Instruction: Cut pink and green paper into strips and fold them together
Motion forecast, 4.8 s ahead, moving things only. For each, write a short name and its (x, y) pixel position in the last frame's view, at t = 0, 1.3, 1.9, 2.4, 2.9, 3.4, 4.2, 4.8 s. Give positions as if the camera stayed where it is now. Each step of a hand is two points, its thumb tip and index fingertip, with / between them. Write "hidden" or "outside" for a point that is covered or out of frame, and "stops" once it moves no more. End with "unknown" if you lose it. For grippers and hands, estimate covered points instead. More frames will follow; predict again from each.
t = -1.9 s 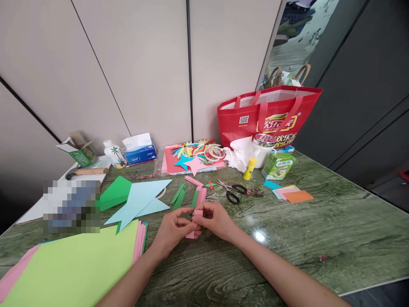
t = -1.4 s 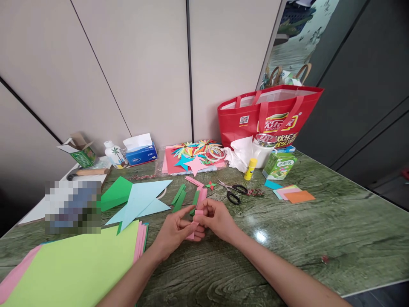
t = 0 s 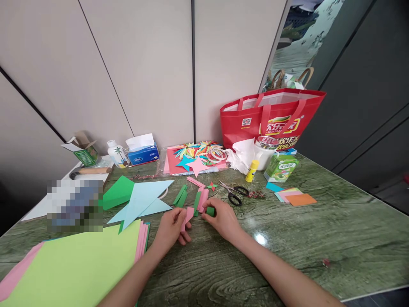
folded pink paper strip: (187, 218) (191, 229) (190, 227) stops
folded green paper strip: (210, 211) (183, 207) (175, 201) (175, 202) (179, 204) (189, 210) (205, 208) (187, 218)
left hand: (190, 211)/(190, 219) (181, 204)/(181, 204) (173, 201)/(173, 201) (175, 203)/(175, 202) (178, 204)/(177, 203) (190, 209)/(188, 215) (201, 225)/(200, 210) (193, 215)/(193, 215)
right hand: (205, 214)/(204, 210) (193, 230)/(195, 215) (203, 229)/(185, 215) (201, 220)/(187, 213) (200, 218)/(189, 212) (205, 216)/(193, 217) (202, 205)/(205, 206) (198, 219)/(198, 223)

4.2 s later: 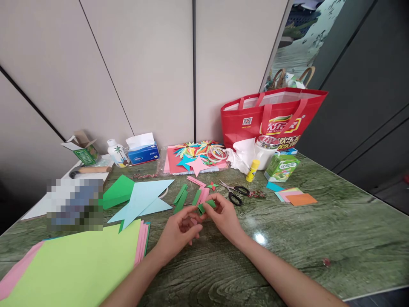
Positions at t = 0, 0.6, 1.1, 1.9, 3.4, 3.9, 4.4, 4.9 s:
folded green paper strip: (205, 207) (188, 217) (191, 218) (193, 220) (193, 219) (194, 222) (197, 207) (195, 216)
left hand: (202, 225)/(200, 209) (194, 214)/(194, 214) (191, 216)/(194, 214) (196, 216)/(197, 218) (196, 217)/(195, 214) (197, 218)/(196, 221) (178, 201)/(180, 209) (180, 207)/(181, 214)
right hand: (202, 205)/(205, 206) (198, 218)/(198, 222) (197, 214)/(196, 222) (194, 228)/(199, 220) (195, 221)/(197, 217) (195, 224)/(197, 220) (200, 210)/(201, 208) (197, 217)/(199, 216)

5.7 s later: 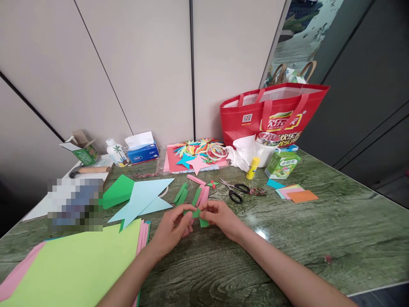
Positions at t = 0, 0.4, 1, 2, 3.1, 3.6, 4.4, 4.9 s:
left hand: (192, 213)/(197, 211) (196, 220)/(195, 210) (190, 222)/(200, 217) (193, 211)/(190, 214) (195, 213)/(190, 218) (195, 213)/(191, 216) (196, 216)/(193, 208) (200, 218)/(195, 215)
right hand: (198, 215)/(198, 215) (199, 215)/(199, 214) (199, 216)/(200, 216) (195, 222)/(194, 219) (192, 225)/(195, 221) (192, 225)/(193, 222) (193, 226)/(195, 221) (193, 226)/(198, 225)

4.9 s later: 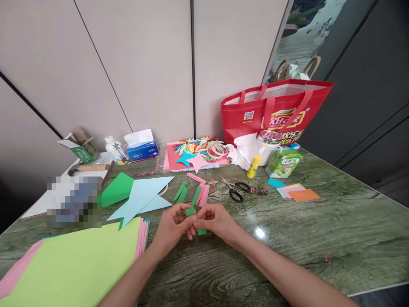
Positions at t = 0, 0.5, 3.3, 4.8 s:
folded green paper strip: (194, 217) (188, 214) (204, 201) (201, 202)
left hand: (200, 217)/(194, 213) (198, 216)/(192, 225) unknown
right hand: (192, 225)/(197, 224) (192, 227)/(196, 217) (201, 205)/(203, 204) (199, 207)/(201, 207)

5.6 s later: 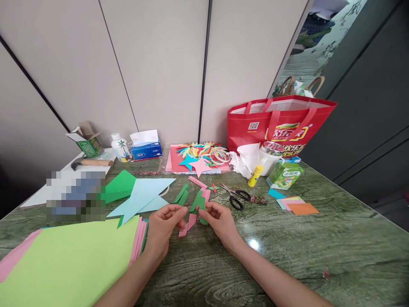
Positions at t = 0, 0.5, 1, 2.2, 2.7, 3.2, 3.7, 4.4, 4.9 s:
folded green paper strip: (201, 206) (192, 218) (187, 218) (189, 218) (187, 217) (190, 214) stops
left hand: (188, 210)/(185, 210) (196, 220)/(188, 228) (189, 213)/(187, 209) (192, 216)/(190, 222) (190, 215)/(189, 220) (193, 218)/(189, 218) (196, 221)/(192, 224) stops
right hand: (200, 211)/(200, 210) (191, 227)/(192, 226) (194, 224)/(194, 220) (194, 223)/(195, 219) (195, 228)/(191, 225) (194, 222)/(196, 223) (195, 221)/(199, 222) stops

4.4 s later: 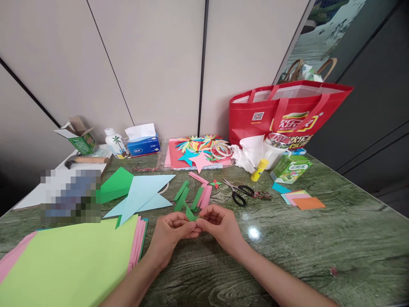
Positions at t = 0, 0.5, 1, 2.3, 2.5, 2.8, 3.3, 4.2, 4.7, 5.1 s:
folded green paper strip: (190, 215) (191, 215) (191, 218) (192, 216) (187, 217) (190, 218) (190, 216) (196, 223) (197, 224) (203, 229)
left hand: (197, 223)/(192, 226) (198, 224)/(192, 226) (200, 226)/(192, 228) (194, 218)/(195, 217) (192, 215)/(195, 216) (194, 219)/(195, 223) (194, 221)/(194, 211) (194, 221)/(194, 218) (195, 221)/(196, 220) (197, 228)/(200, 224)
right hand: (196, 221)/(201, 219) (197, 222)/(203, 221) (196, 224)/(203, 223) (200, 226)/(196, 221) (193, 235)/(191, 225) (197, 223)/(195, 217) (198, 224)/(199, 223) (196, 222)/(197, 225) (197, 221)/(198, 225) (200, 221)/(204, 227)

